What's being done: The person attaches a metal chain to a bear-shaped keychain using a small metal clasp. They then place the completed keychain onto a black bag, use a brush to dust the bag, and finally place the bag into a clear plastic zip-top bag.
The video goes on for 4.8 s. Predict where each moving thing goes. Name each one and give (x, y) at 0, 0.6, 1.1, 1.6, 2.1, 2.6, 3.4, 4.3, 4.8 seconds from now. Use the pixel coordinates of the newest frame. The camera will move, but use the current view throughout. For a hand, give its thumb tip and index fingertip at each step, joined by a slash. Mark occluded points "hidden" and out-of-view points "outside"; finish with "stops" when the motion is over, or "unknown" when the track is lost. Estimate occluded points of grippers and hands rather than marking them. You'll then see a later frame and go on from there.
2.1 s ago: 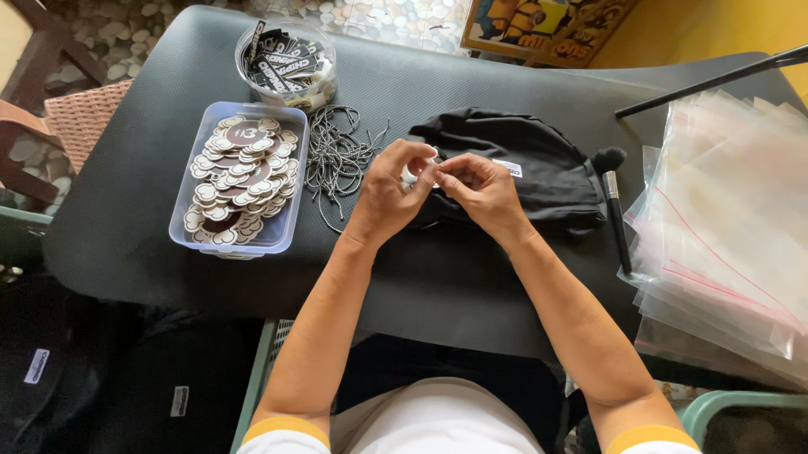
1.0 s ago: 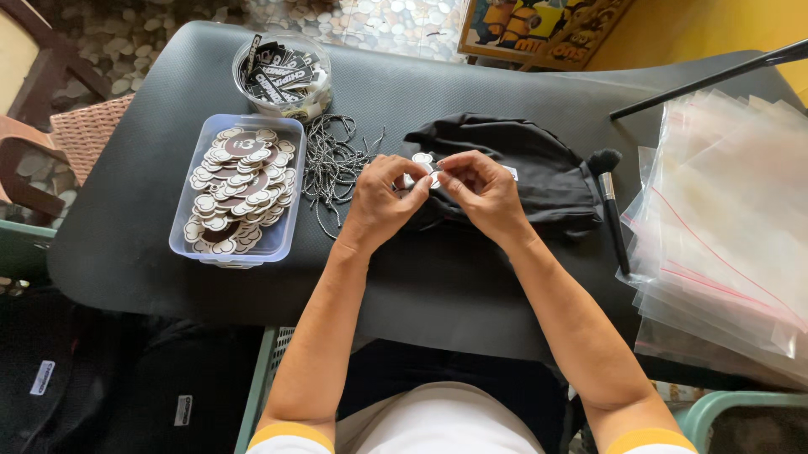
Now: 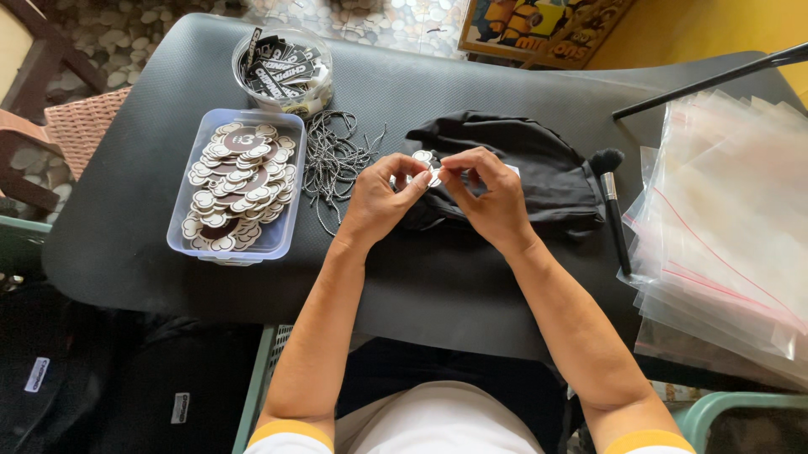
right hand: (444, 170)/(441, 164) (442, 172)/(441, 168) (440, 173)/(439, 169) (438, 183)/(437, 174) (430, 185)/(431, 186) (427, 189)/(428, 191) (433, 193)/(436, 194) (426, 188)/(431, 181) (425, 184)/(432, 182)

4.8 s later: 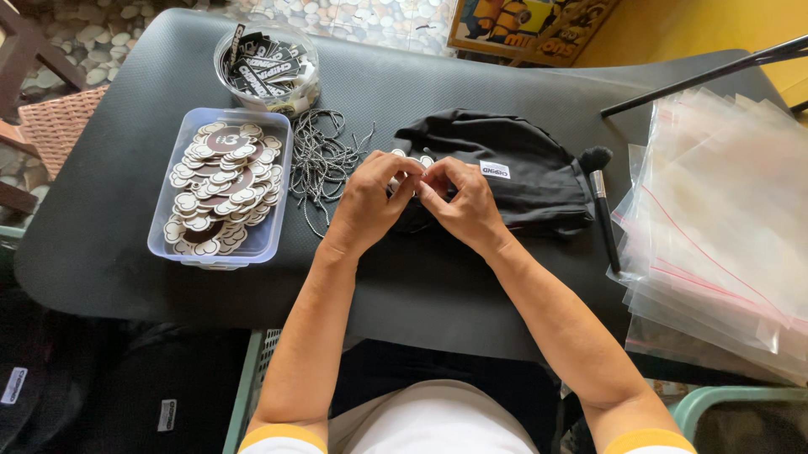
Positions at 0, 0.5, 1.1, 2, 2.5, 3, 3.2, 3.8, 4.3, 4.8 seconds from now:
left hand: (414, 177)/(422, 177) (413, 173)/(422, 176) (417, 179)/(419, 182) (414, 182)/(417, 178) (417, 182)/(416, 179) (414, 179)/(412, 179) (418, 179)/(416, 176) (423, 181)/(422, 177) stops
right hand: (414, 185)/(421, 183) (413, 185)/(420, 186) (421, 184)/(425, 186) (419, 186)/(422, 171) (427, 187)/(419, 176) (429, 184)/(418, 177) (432, 181)/(419, 177) (425, 174)/(425, 170) stops

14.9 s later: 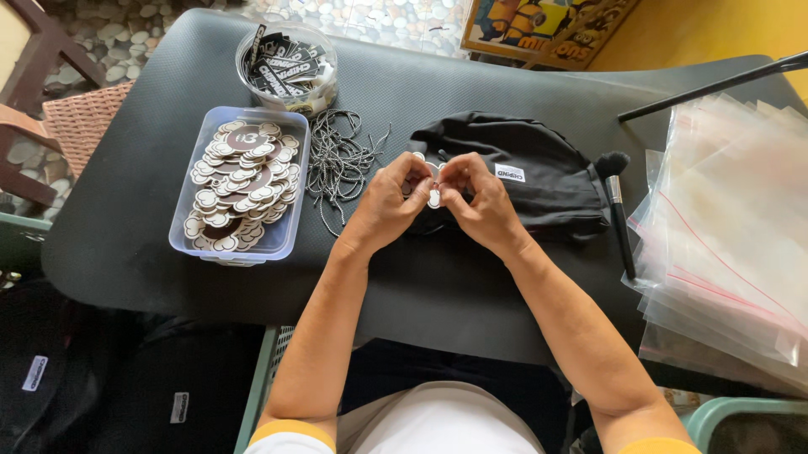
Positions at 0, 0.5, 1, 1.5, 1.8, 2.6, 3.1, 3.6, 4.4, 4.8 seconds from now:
brown and white bear-shaped tag: (427, 179) (426, 179) (427, 179) (429, 177) (436, 174) (444, 174) stops
black makeup brush: (619, 213) (619, 213) (619, 213) (619, 213) (619, 213) (619, 213) (627, 200) (487, 176) (623, 167) (589, 135)
left hand: (432, 182)/(434, 178) (436, 186)/(435, 179) (432, 187)/(434, 184) (417, 174)/(409, 171) (428, 170)/(424, 162) (422, 166)/(415, 168) (428, 171)/(417, 165) (448, 191)/(428, 163) (445, 195)/(427, 166) (441, 193)/(429, 164)
right hand: (439, 189)/(440, 177) (432, 196)/(433, 180) (435, 193)/(437, 185) (450, 185)/(456, 173) (453, 181)/(454, 160) (563, 177)/(569, 159) (619, 201)/(629, 197) (500, 201)/(499, 171) (594, 155)/(598, 181) (582, 133)/(576, 135)

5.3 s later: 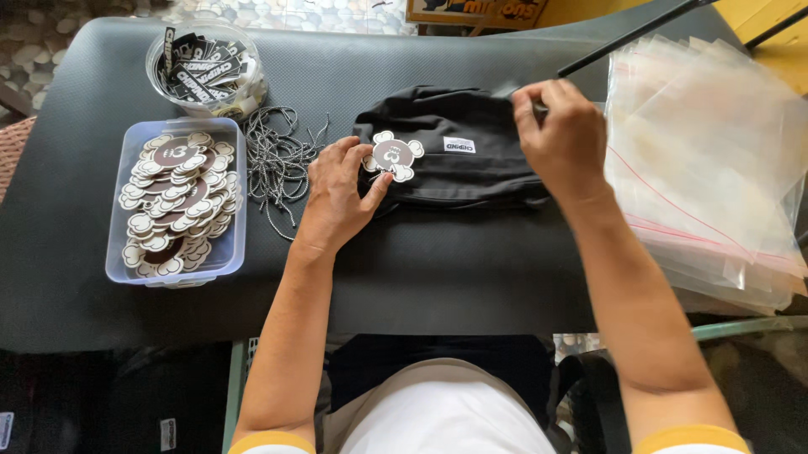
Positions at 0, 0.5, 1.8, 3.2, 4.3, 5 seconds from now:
brown and white bear-shaped tag: (393, 156) (393, 156) (400, 151) hidden hidden (429, 106)
black zippered bag: (457, 149) (457, 149) (482, 143) (438, 164) (439, 163) (484, 183)
black makeup brush: (528, 101) (577, 151) (627, 63) (485, 88) (563, 103) (561, 78)
left hand: (389, 179)/(371, 151) (389, 178)/(371, 151) (424, 215)/(403, 168) (380, 181)/(381, 181) (400, 191)/(402, 169) (413, 135)/(437, 119)
right hand: (521, 96)/(525, 105) (560, 138)/(562, 154) (574, 119)/(600, 121) (491, 89)/(485, 94) (577, 130)/(569, 93) (589, 93)/(547, 129)

